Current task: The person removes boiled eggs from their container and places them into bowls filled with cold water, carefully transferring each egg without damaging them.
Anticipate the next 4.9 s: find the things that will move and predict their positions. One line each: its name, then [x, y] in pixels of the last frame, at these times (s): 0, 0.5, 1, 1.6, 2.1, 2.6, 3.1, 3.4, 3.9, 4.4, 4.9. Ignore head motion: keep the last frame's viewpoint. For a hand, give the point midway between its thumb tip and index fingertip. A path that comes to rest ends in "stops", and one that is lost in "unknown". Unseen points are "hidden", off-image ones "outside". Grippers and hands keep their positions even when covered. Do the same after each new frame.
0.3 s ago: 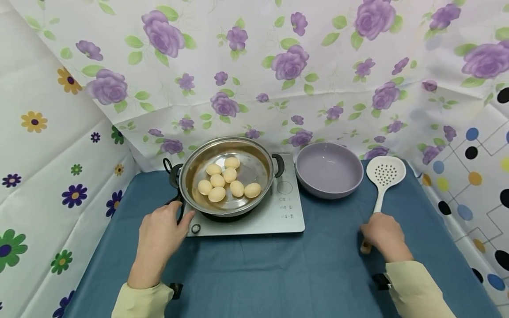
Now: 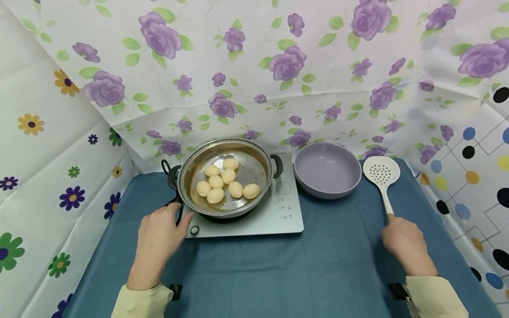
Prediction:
white slotted spoon with wooden handle: [385, 196] [390, 195] [404, 185] [396, 173] [371, 171] [341, 155] [312, 149] [296, 142] [279, 150] [276, 161] [271, 173]
pale brown egg: [251, 191] [251, 191] [251, 191] [251, 191] [251, 191] [251, 191] [251, 191] [251, 191] [251, 191] [251, 191] [236, 207]
pale brown egg: [235, 189] [235, 189] [235, 189] [235, 189] [235, 189] [235, 189] [235, 189] [235, 189] [235, 189] [235, 189] [223, 206]
left hand: [186, 208] [185, 208] [178, 201] [174, 198] [180, 195] stops
right hand: [381, 223] [401, 226] [414, 226] [420, 211] [403, 204] [376, 182] [353, 165] [339, 155] [320, 152] [312, 156] [305, 164]

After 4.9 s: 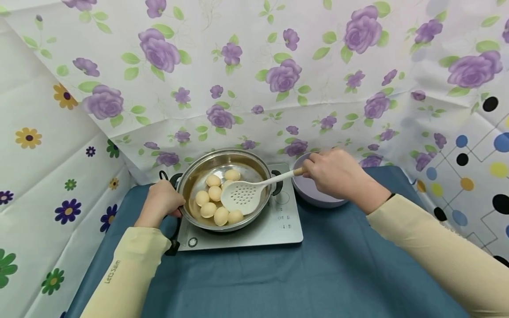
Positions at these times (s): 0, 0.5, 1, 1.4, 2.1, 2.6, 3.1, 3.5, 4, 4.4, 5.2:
white slotted spoon with wooden handle: [269, 182] [264, 188] [265, 191] [265, 193] [270, 184] [284, 172] [313, 159] [340, 159] [353, 164] stops
pale brown egg: [235, 216] [236, 218] [234, 219] [231, 216] [232, 197] [245, 178] [274, 162] [301, 157] [315, 166] [315, 172] [310, 192]
right hand: [303, 173] [299, 179] [301, 181] [302, 183] [308, 177] [323, 168] [355, 161] [378, 163] [389, 167] stops

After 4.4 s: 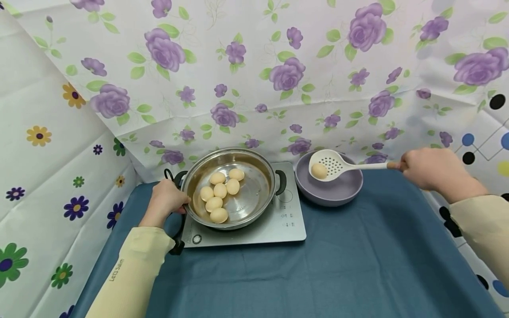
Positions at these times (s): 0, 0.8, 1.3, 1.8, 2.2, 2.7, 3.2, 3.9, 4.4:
white slotted spoon with wooden handle: [357, 166] [357, 164] [360, 164] [354, 158] [329, 155] [285, 157] [278, 163] [270, 162] [266, 169]
pale brown egg: [319, 170] [314, 191] stops
right hand: [394, 170] [394, 169] [396, 168] [390, 163] [367, 163] [324, 161] [311, 164] [297, 163] [292, 168]

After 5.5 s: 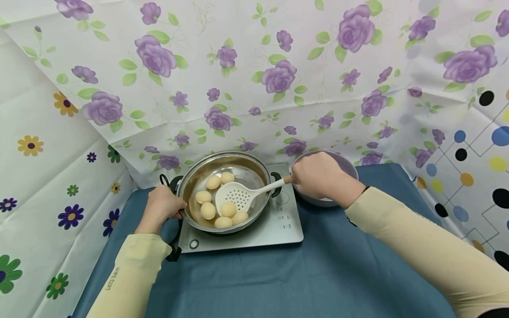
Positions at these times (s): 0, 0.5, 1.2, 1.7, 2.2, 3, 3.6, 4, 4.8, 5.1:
white slotted spoon with wooden handle: [260, 190] [260, 190] [262, 187] [266, 182] [275, 174] [312, 161] [343, 159] [354, 161] [356, 166] [354, 166]
pale brown egg: [228, 209] [225, 207] [224, 200] [226, 193] [235, 181] [271, 163] [302, 156] [314, 156] [317, 164] [315, 168]
right hand: [292, 182] [294, 182] [298, 180] [300, 177] [310, 172] [352, 165] [382, 169] [391, 170] [393, 172] [393, 174]

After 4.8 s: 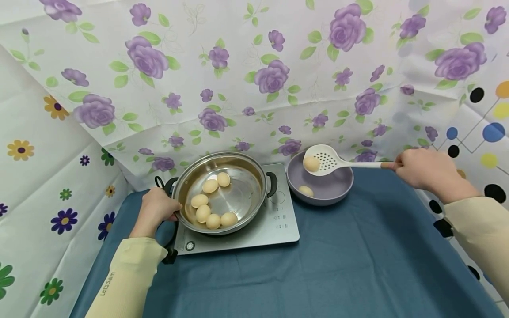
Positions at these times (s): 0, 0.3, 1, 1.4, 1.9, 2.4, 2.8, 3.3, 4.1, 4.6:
white slotted spoon with wooden handle: [351, 164] [348, 165] [347, 165] [348, 163] [346, 160] [347, 157] [340, 154] [327, 149] [270, 146] [259, 156]
pale brown egg: [311, 163] [310, 168] [309, 173] [310, 173] [299, 183] stops
right hand: [387, 170] [387, 172] [383, 171] [385, 170] [384, 167] [385, 166] [378, 165] [366, 162] [307, 159] [293, 165]

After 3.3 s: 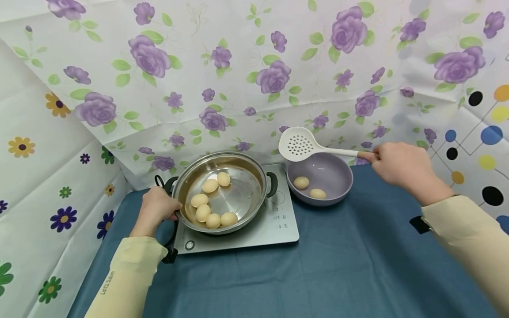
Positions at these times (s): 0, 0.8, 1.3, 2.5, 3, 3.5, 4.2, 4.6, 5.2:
white slotted spoon with wooden handle: [328, 150] [272, 146] [261, 155] [254, 171] [251, 179] [245, 195] [251, 184] [260, 175] [274, 165]
pale brown egg: [224, 179] [224, 179] [224, 179] [212, 186] [217, 196] [213, 205] [217, 190] [226, 180] [241, 167]
pale brown egg: [210, 185] [210, 185] [210, 185] [198, 187] [205, 189] stops
right hand: [366, 163] [308, 159] [293, 165] [279, 177] [276, 186] [274, 194] [283, 184] [296, 181] [311, 175]

